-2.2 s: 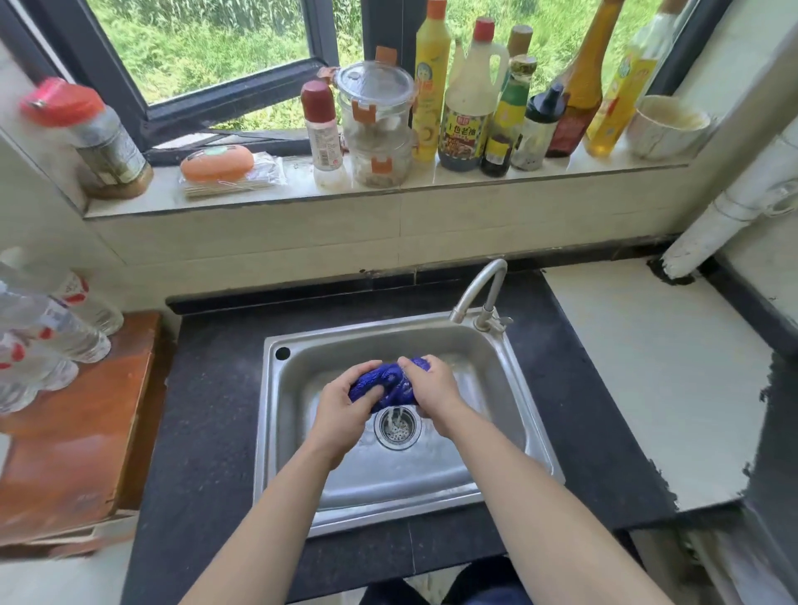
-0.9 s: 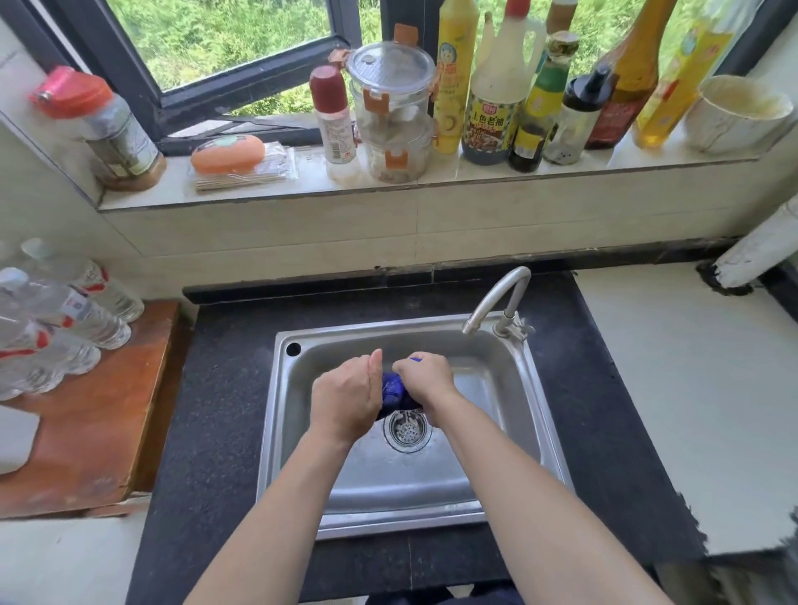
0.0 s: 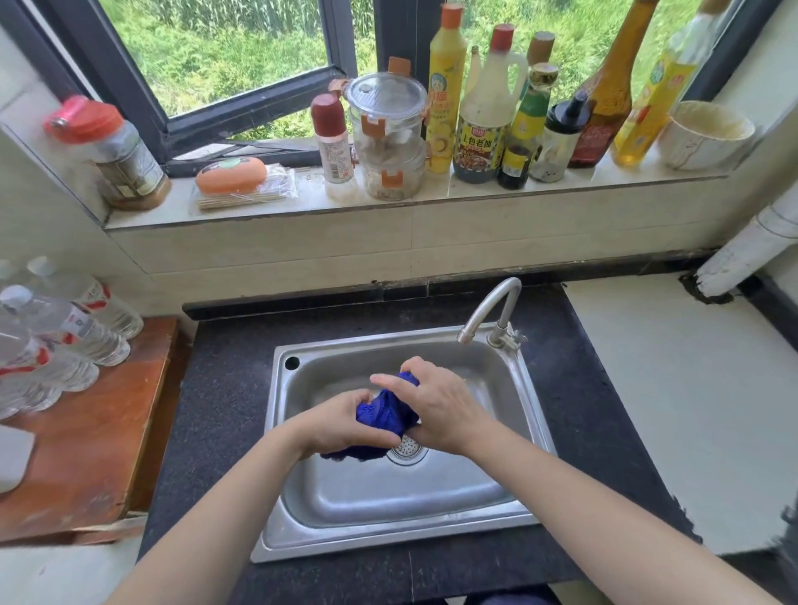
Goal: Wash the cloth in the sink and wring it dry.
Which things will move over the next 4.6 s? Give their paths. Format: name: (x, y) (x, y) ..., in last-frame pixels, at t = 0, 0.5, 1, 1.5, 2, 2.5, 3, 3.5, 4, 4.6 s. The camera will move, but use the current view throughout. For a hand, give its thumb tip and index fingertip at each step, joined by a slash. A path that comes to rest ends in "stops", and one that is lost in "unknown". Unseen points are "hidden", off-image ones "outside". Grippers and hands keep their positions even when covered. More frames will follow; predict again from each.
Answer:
blue cloth: (382, 417) (386, 397) (382, 392) (373, 392) (385, 398) (394, 408) (381, 393) (392, 404) (388, 405) (393, 395)
left hand: (400, 442)/(380, 424) (357, 413)/(360, 392) (383, 420)/(376, 405) (389, 385)/(383, 399) (378, 406)/(377, 386) (388, 415)/(364, 420) (374, 365)/(380, 385) (398, 418)/(404, 374) (373, 408)/(369, 403) (380, 398)/(384, 388)
right hand: (404, 422)/(379, 374) (390, 421)/(409, 419) (405, 402)/(402, 359) (397, 389)/(390, 348) (385, 401)/(413, 410) (395, 392)/(419, 418) (404, 399)/(407, 372) (411, 400)/(393, 369) (386, 408)/(408, 431) (400, 408)/(401, 393)

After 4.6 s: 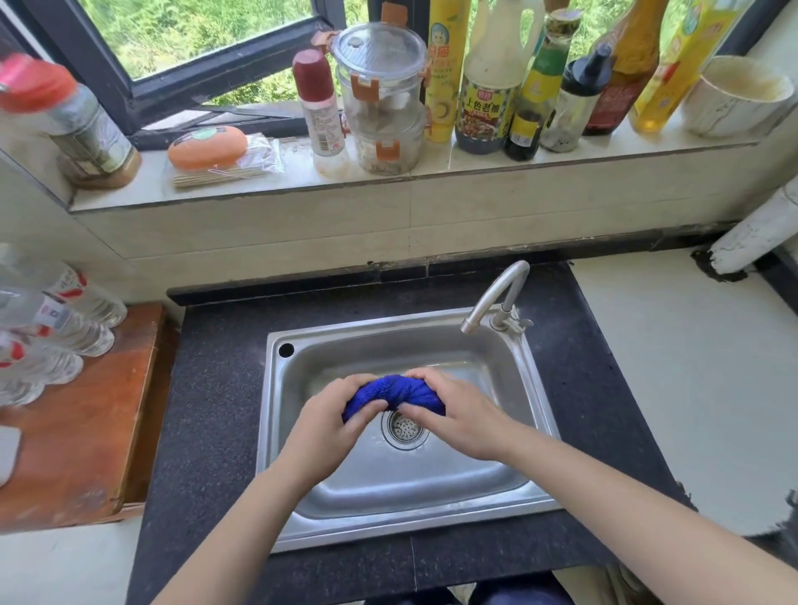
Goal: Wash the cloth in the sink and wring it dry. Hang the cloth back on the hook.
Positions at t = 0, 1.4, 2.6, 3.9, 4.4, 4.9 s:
blue cloth: (393, 392) (396, 404) (360, 385) outside hidden hidden
left hand: (379, 395)/(383, 384) (377, 404)/(367, 405) (331, 358)/(336, 364) unknown
right hand: (400, 407)/(401, 388) (391, 404)/(414, 428) (393, 389)/(404, 383) outside unknown

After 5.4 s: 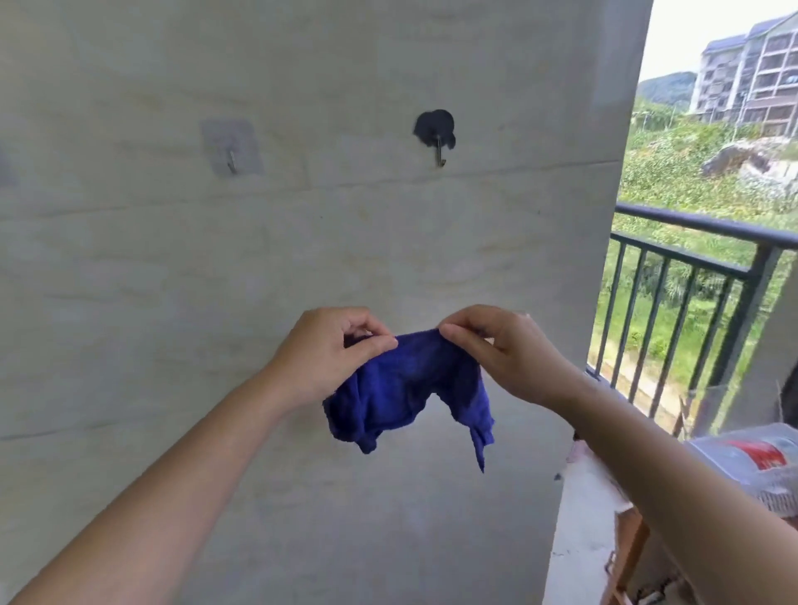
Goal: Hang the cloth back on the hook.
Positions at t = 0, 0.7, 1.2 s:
blue cloth: (411, 380) (433, 226) (439, 250)
left hand: (392, 342)/(390, 347) (394, 171)/(399, 169) (399, 254)/(393, 243)
right hand: (448, 329)/(440, 339) (463, 160)/(460, 155) (472, 250)/(480, 226)

